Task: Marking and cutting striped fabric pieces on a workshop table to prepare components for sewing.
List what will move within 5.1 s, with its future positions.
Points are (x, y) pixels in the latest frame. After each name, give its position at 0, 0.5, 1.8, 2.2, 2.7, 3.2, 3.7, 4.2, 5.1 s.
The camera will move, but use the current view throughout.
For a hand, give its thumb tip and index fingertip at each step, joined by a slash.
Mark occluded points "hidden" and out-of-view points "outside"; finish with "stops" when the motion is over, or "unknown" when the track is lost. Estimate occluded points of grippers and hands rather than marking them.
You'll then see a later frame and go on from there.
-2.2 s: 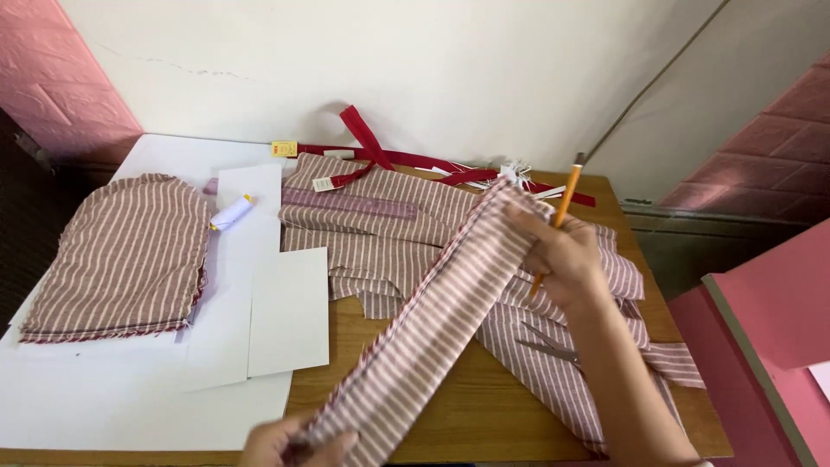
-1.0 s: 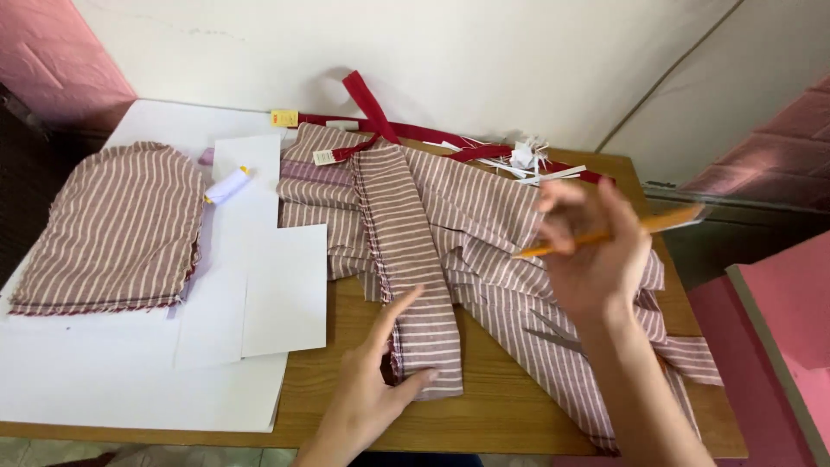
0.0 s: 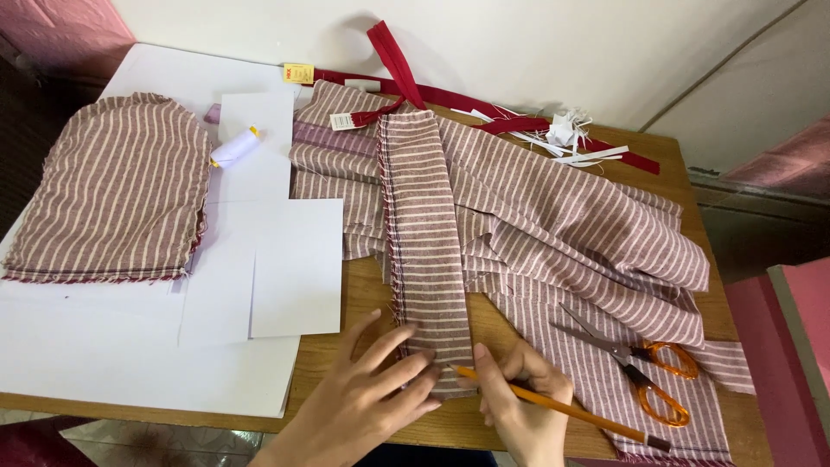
long striped fabric strip: (425, 250) (426, 249) (425, 249) (425, 250) (428, 251) (426, 251) (428, 251) (432, 240) (719, 286)
orange pencil: (564, 407) (580, 401) (545, 405) (546, 401) (582, 377) (554, 418) (502, 436) (518, 432) outside
left hand: (440, 400)/(433, 373) (434, 401)/(435, 367) (433, 418)/(433, 383) (428, 417)/(432, 385) (432, 418)/(435, 377) (435, 404)/(436, 366) (428, 380)/(428, 374) (441, 359)/(451, 350) (819, 187)/(769, 117)
right hand: (478, 348)/(498, 395) (499, 343)/(506, 374) (455, 350)/(479, 388) (465, 350)/(487, 386) (487, 337)/(489, 368) (516, 395)/(494, 404) (441, 425)/(457, 399) (481, 380)/(499, 411) (783, 190)/outside

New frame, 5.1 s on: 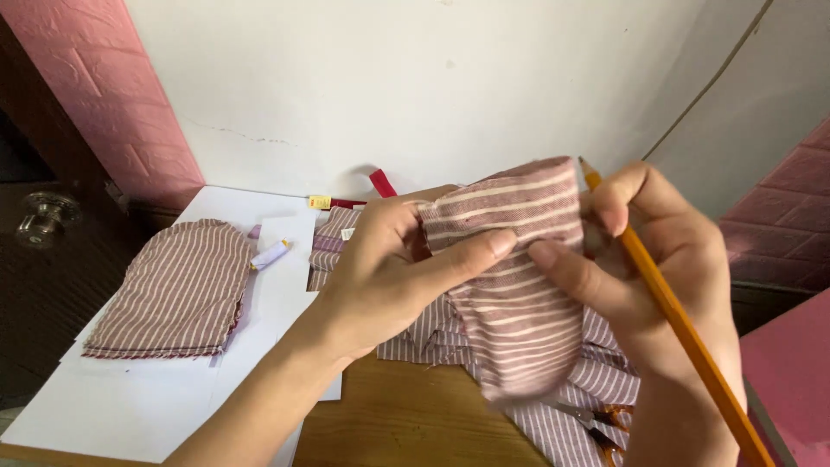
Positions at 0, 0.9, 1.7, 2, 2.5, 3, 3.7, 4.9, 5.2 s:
long striped fabric strip: (516, 298) (499, 398) (494, 373) (493, 388) (492, 384) (495, 383) (493, 379) (496, 388) (483, 406)
orange pencil: (674, 314) outside (492, 432) (487, 458) (485, 454) (488, 454) (484, 445) (507, 444) (544, 415)
left hand: (503, 250)/(522, 227) (358, 409)/(376, 405) (391, 417)/(392, 401) (404, 412)/(412, 443) (405, 410)/(426, 418) (402, 409)/(424, 419) (401, 411)/(423, 409) (402, 421)/(407, 431) (399, 414)/(408, 428)
right hand: (543, 257)/(610, 238) (417, 448)/(425, 466) (527, 432)/(484, 414) (453, 404)/(449, 457) (447, 406)/(448, 449) (447, 400)/(449, 441) (448, 397)/(450, 442) (457, 413)/(456, 422) (474, 431)/(503, 397)

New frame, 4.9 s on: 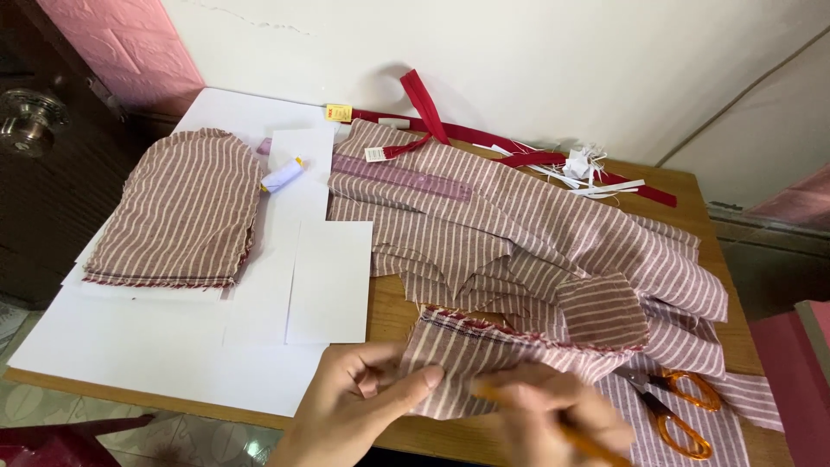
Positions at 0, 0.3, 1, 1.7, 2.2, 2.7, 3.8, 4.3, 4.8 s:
long striped fabric strip: (551, 355) (536, 378) (556, 377) (571, 373) (569, 372) (566, 373) (569, 373) (525, 384) (562, 385)
orange pencil: (571, 435) (613, 399) (582, 437) (541, 372) (537, 376) (537, 376) (538, 376) (596, 363) (773, 450)
left hand: (434, 383)/(439, 391) (433, 379)/(442, 392) (417, 367)/(428, 366) (406, 451)/(435, 364) (402, 456)/(445, 388) outside/(447, 394) outside/(444, 396) (409, 445)/(441, 385) (447, 376)/(442, 327)
right hand: (505, 387)/(504, 399) (519, 401)/(562, 370) (572, 411)/(546, 370) (470, 354)/(478, 374) (468, 352)/(478, 379) (468, 351)/(476, 375) (470, 351)/(481, 378) (536, 322)/(528, 355) (776, 395)/(698, 402)

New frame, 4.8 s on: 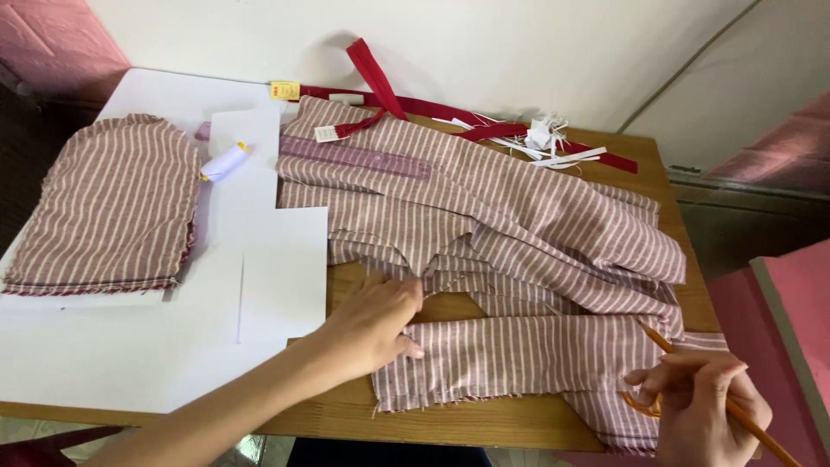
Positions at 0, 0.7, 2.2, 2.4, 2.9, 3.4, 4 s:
long striped fabric strip: (532, 357) (539, 373) (485, 290) (488, 287) (503, 276) (525, 249) (504, 215)
orange pencil: (729, 405) (718, 437) (648, 424) (651, 417) (589, 393) (531, 371) (531, 371)
orange-handled scissors: (638, 402) (638, 402) (638, 402) (638, 402) (638, 402) (638, 402) (620, 358)
left hand: (418, 357)/(410, 308) (431, 405)/(445, 351) (463, 399)/(434, 290) (464, 400)/(441, 296) (474, 364)/(472, 317) (504, 328)/(491, 264) (486, 302)/(472, 263)
right hand: (732, 349)/(661, 362) (801, 437)/(670, 402) (483, 369)/(488, 379) (483, 368)/(502, 385) (545, 367)/(535, 355) (614, 339)/(620, 326) (628, 382)/(637, 347)

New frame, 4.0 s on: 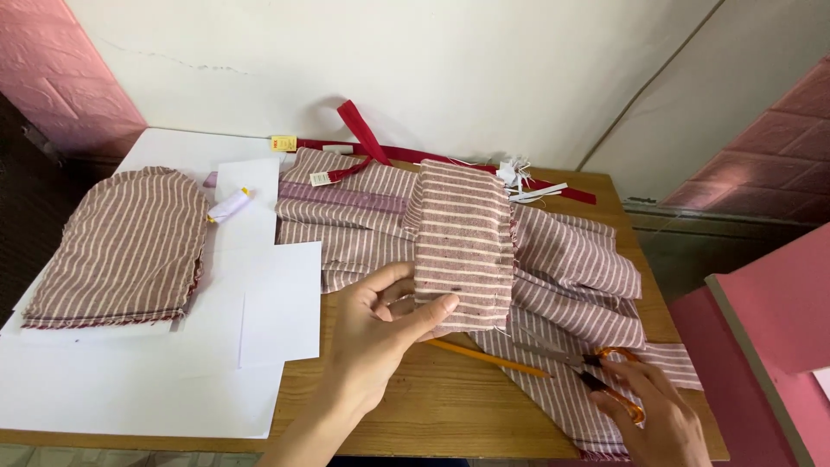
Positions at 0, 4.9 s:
long striped fabric strip: (463, 236) (488, 269)
left hand: (451, 309)/(440, 278) (455, 346)/(450, 338)

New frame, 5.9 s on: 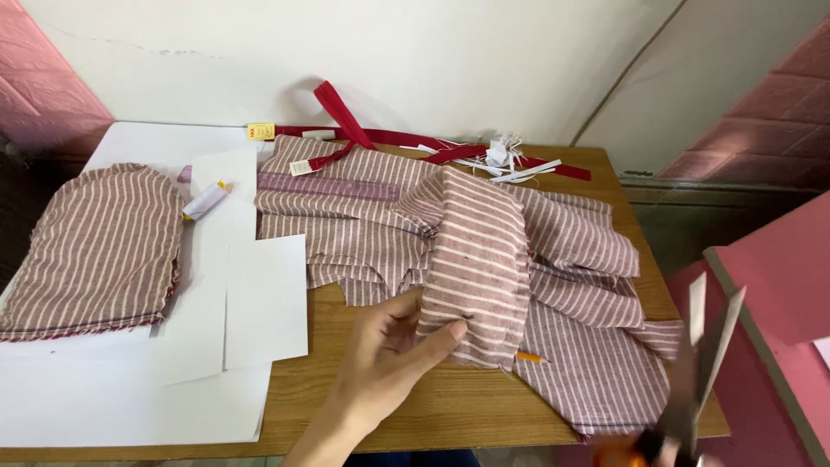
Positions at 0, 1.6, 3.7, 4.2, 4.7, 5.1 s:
long striped fabric strip: (477, 257) (467, 243) (460, 234) (471, 239) (470, 239) (451, 254)
orange-handled scissors: (680, 409) (588, 433) (511, 398) (518, 397) (645, 310) (569, 204)
left hand: (456, 337)/(461, 316) (442, 320)/(448, 291) (456, 326)/(459, 309) (467, 330)/(463, 317) (458, 327)/(462, 302) (421, 361)/(436, 341)
right hand: (640, 463)/(655, 450) (574, 440)/(549, 425) (523, 429)/(569, 432) (533, 444)/(524, 452) (612, 341)/(564, 351) (501, 219)/(514, 218)

